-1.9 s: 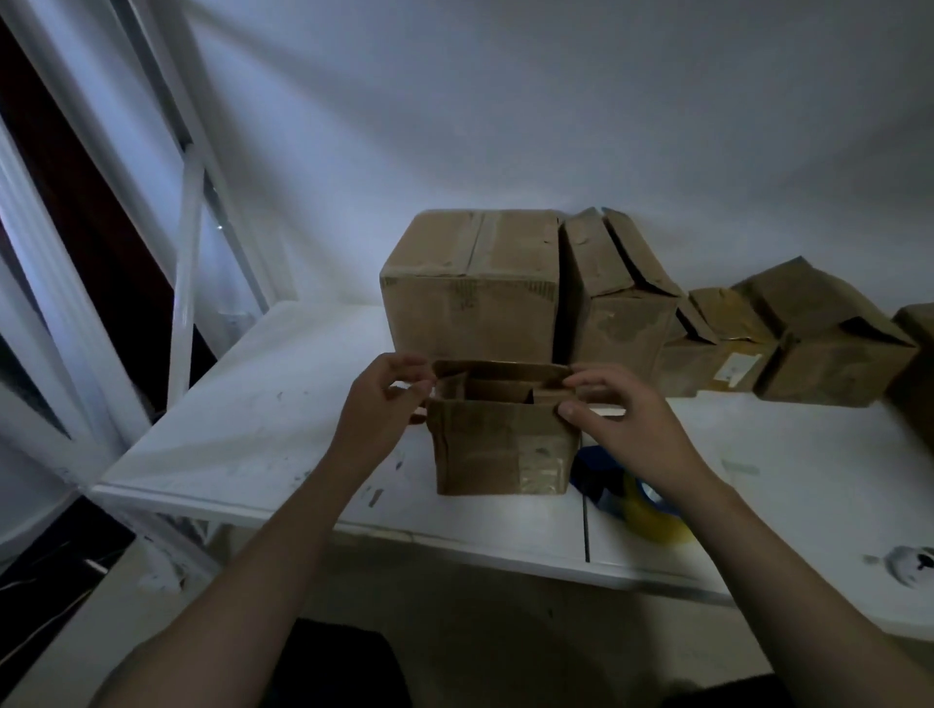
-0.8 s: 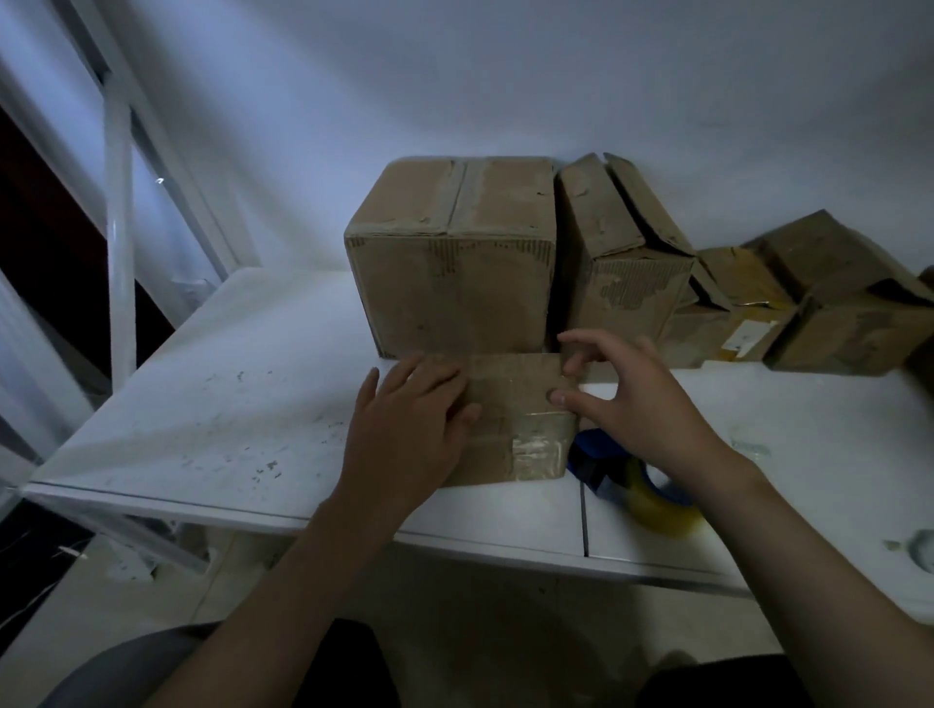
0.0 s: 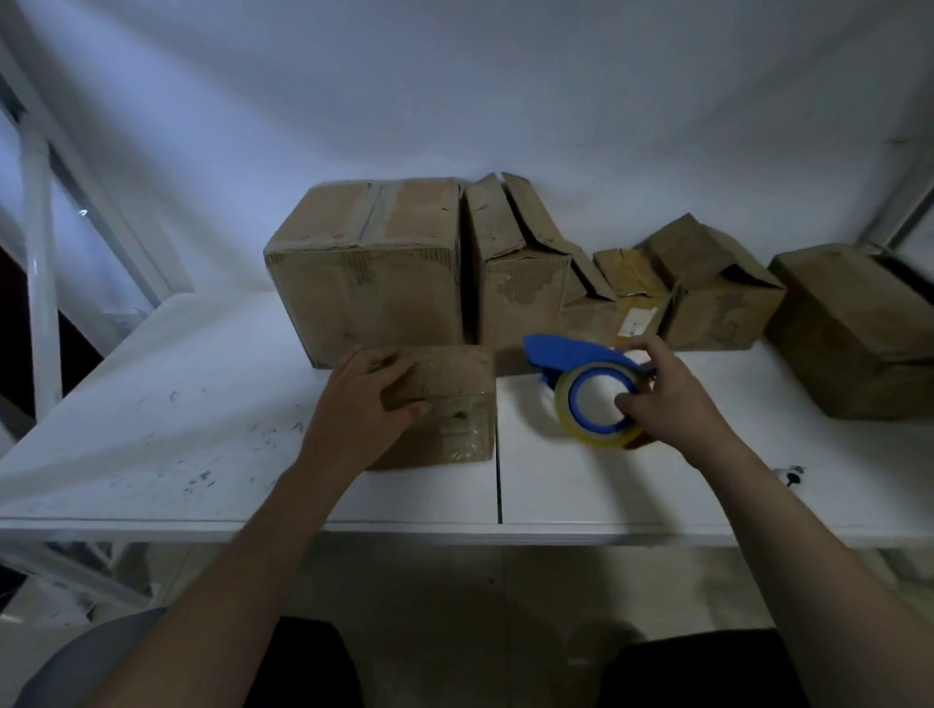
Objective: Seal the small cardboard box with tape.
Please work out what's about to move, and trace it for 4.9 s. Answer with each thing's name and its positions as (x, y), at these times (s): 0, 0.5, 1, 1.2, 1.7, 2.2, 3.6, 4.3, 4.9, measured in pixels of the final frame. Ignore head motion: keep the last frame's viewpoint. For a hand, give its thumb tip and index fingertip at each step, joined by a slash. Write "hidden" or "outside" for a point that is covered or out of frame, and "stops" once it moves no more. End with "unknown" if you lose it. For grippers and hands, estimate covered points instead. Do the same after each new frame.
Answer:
small cardboard box: (430, 407) (457, 402) stops
blue tape dispenser with tape roll: (590, 385) (491, 302) (487, 305) (490, 302) (490, 300) (489, 301) (497, 291) (492, 297) (491, 298)
left hand: (426, 398)/(406, 352) (441, 380)/(430, 343) (404, 287)/(419, 306) (413, 285)/(428, 308) (416, 282)/(424, 293) (426, 298)/(430, 296) (466, 284)/(441, 289) (432, 307)/(419, 290) (396, 290)/(405, 306)
right hand: (617, 399)/(616, 354) (532, 326)/(508, 257) (527, 331)/(505, 264) (528, 329)/(510, 261) (531, 328)/(515, 261) (530, 329)/(513, 261) (529, 312)/(523, 260) (530, 311)/(514, 254) (527, 312)/(511, 255)

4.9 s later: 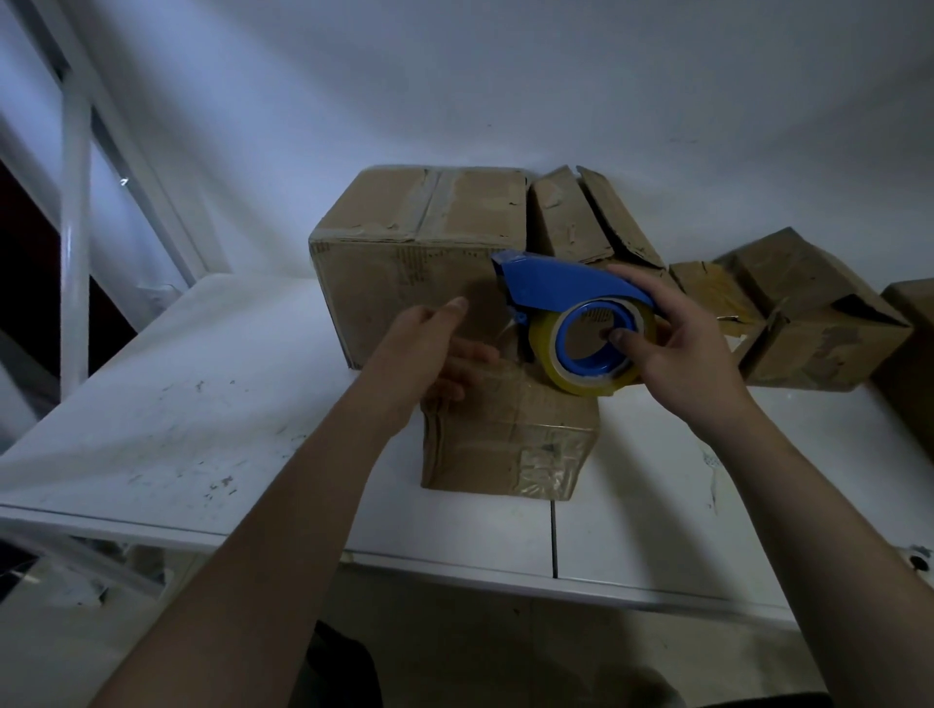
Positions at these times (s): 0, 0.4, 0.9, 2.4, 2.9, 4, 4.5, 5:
blue tape dispenser with tape roll: (581, 318) (579, 321) (558, 339) (566, 359) (552, 360) (550, 361) (551, 360) (613, 375)
left hand: (462, 298)/(468, 316) (487, 316)/(485, 322) (447, 354)/(410, 334) (362, 368)/(339, 368) (377, 380)/(365, 388) (448, 402)/(445, 347) (485, 447)/(449, 368) (484, 442)/(446, 369)
right hand: (615, 336)/(607, 266) (616, 339)/(606, 270) (602, 358)/(583, 280) (615, 368)/(575, 299) (602, 364)/(556, 297) (603, 369)/(555, 301) (613, 368)/(558, 303) (678, 391)/(634, 322)

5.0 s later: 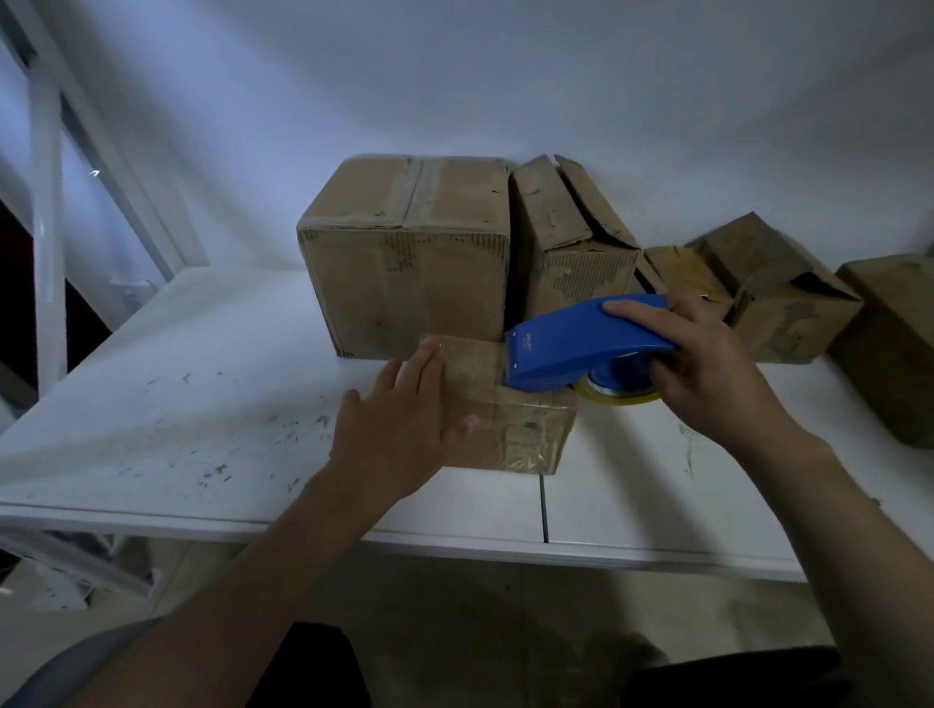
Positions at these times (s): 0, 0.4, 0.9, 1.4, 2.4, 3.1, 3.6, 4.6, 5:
small cardboard box: (489, 404) (452, 398) (429, 398) (429, 397) (439, 395) (438, 394) (437, 392) (452, 383) (452, 393)
blue tape dispenser with tape roll: (595, 347) (562, 344) (538, 342) (585, 350) (649, 367) (632, 381) (644, 423) (581, 460) (581, 460)
left hand: (476, 415)/(437, 349) (428, 406)/(373, 332) (454, 401)/(406, 358) (462, 403)/(409, 358) (521, 416)/(480, 341) (514, 401)/(480, 339) (522, 404)/(481, 345) (468, 431)/(474, 356) (441, 415)/(453, 372)
right hand: (655, 361)/(613, 296) (615, 356)/(578, 291) (585, 355)/(548, 291) (634, 363)/(595, 300) (689, 383)/(656, 319) (668, 375)/(617, 323) (678, 420)/(663, 382) (492, 363)/(473, 340) (455, 374)/(446, 368)

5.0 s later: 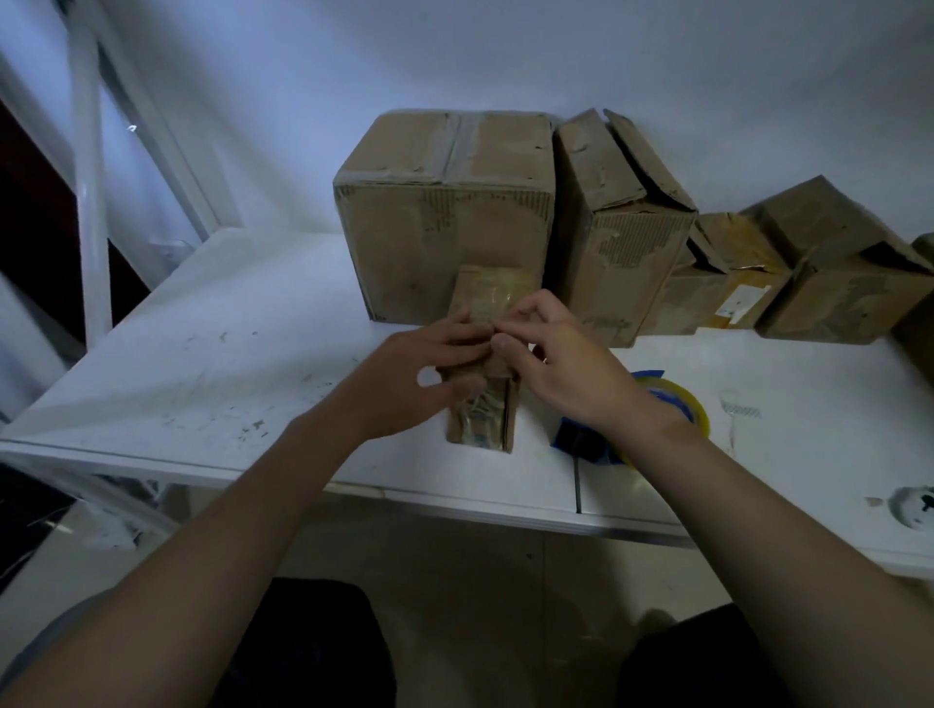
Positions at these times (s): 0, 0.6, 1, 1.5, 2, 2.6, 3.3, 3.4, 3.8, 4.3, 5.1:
blue tape dispenser with tape roll: (635, 418) (635, 418) (637, 426) (694, 407) (744, 297) (669, 342) (659, 372) (657, 375) (639, 373) (630, 378) (654, 372)
left hand: (480, 379)/(492, 336) (496, 398)/(488, 352) (539, 394)/(509, 353) (543, 355)/(532, 341) (551, 289)/(563, 318) (498, 313)/(500, 335) (405, 343)/(406, 363) (408, 349)/(408, 371) (420, 347)/(424, 365) (437, 350)/(436, 359) (516, 343)/(512, 317)
right hand: (495, 338)/(485, 332) (519, 351)/(495, 332) (665, 406)/(633, 367) (706, 405)/(715, 365) (739, 317)/(747, 219) (673, 344)/(660, 243) (678, 383)/(660, 303) (680, 387)/(662, 308) (657, 388)/(635, 312) (644, 393)/(621, 322) (665, 395)/(649, 327)

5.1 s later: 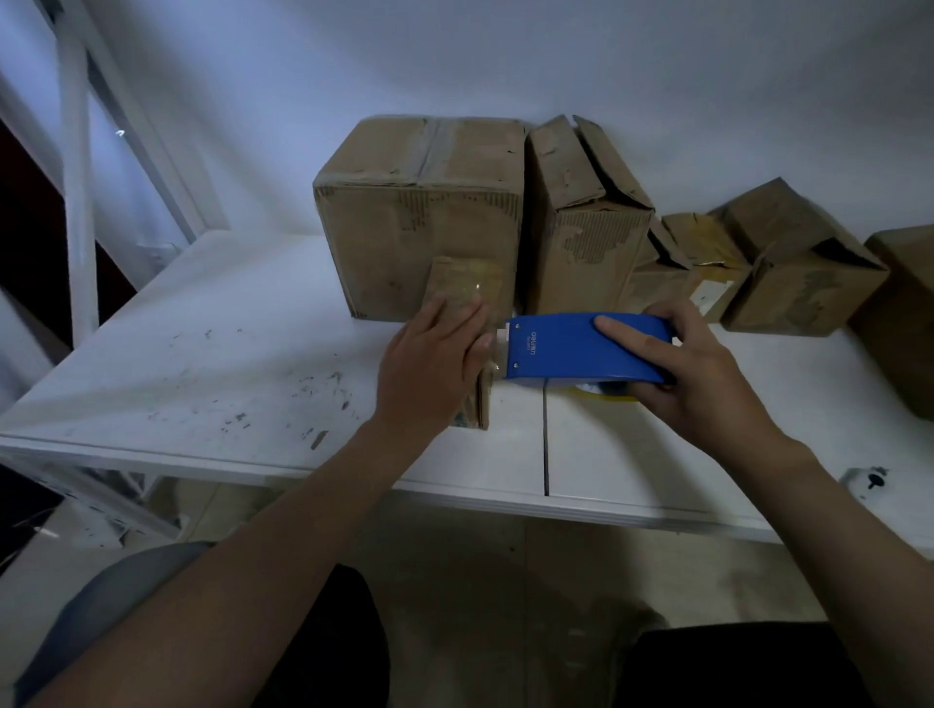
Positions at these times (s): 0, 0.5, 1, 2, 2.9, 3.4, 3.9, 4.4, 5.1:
blue tape dispenser with tape roll: (594, 350) (602, 359) (591, 360) (584, 413) (569, 410) stops
left hand: (482, 332)/(481, 310) (485, 336)/(480, 311) (490, 340)/(480, 309) (494, 334)/(473, 290) (432, 320)/(445, 366) (422, 312)/(429, 309) (476, 355)/(479, 303) (466, 349)/(432, 280) (469, 341)/(429, 298)
right hand: (622, 380)/(603, 315) (629, 387)/(610, 318) (616, 381)/(588, 317) (625, 403)/(614, 381) (478, 322)/(502, 326) (510, 315)/(510, 282) (470, 341)/(470, 290) (463, 365)/(484, 292) (452, 382)/(480, 318)

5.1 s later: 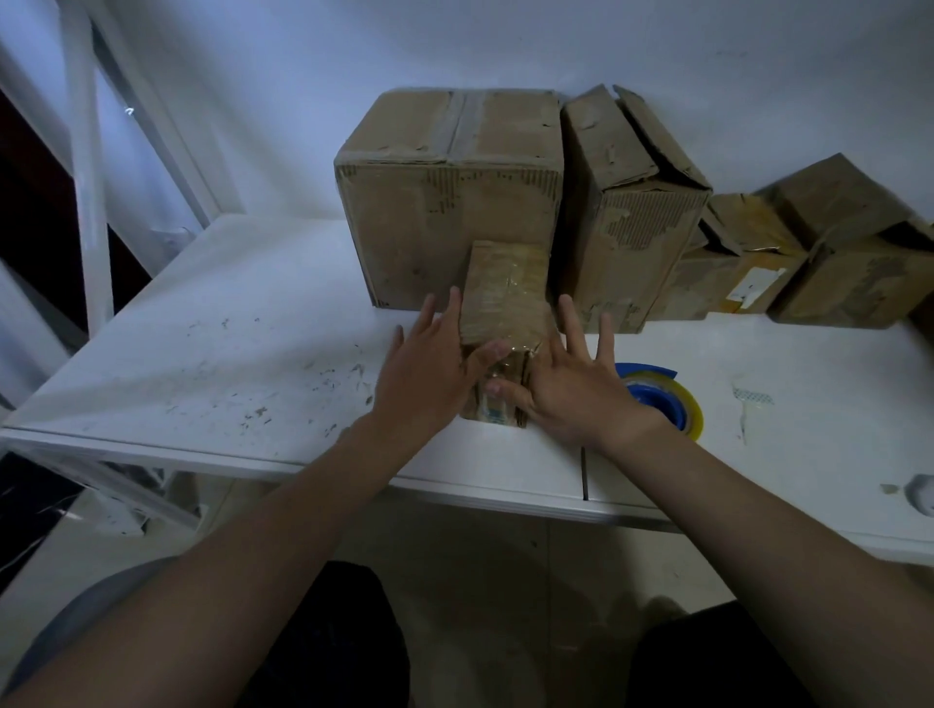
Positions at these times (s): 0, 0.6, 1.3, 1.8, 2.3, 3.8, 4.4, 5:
small cardboard box: (502, 333) (481, 334) (430, 365) (485, 347) (496, 340) (497, 350) stops
blue tape dispenser with tape roll: (642, 406) (642, 406) (642, 406) (642, 406) (632, 419) (642, 318) (658, 338) (668, 343)
left hand: (508, 336)/(460, 288) (463, 330)/(465, 274) (429, 386)/(399, 306) (480, 382)/(463, 292) (508, 399)/(501, 307) (495, 304)/(497, 319) (438, 320)/(443, 342) (436, 323)/(439, 345)
right hand: (489, 380)/(515, 310) (570, 322)/(565, 261) (464, 388)/(445, 324) (503, 385)/(490, 310) (655, 397)/(664, 332) (678, 337)/(670, 240) (689, 361)/(686, 275) (701, 375)/(700, 296)

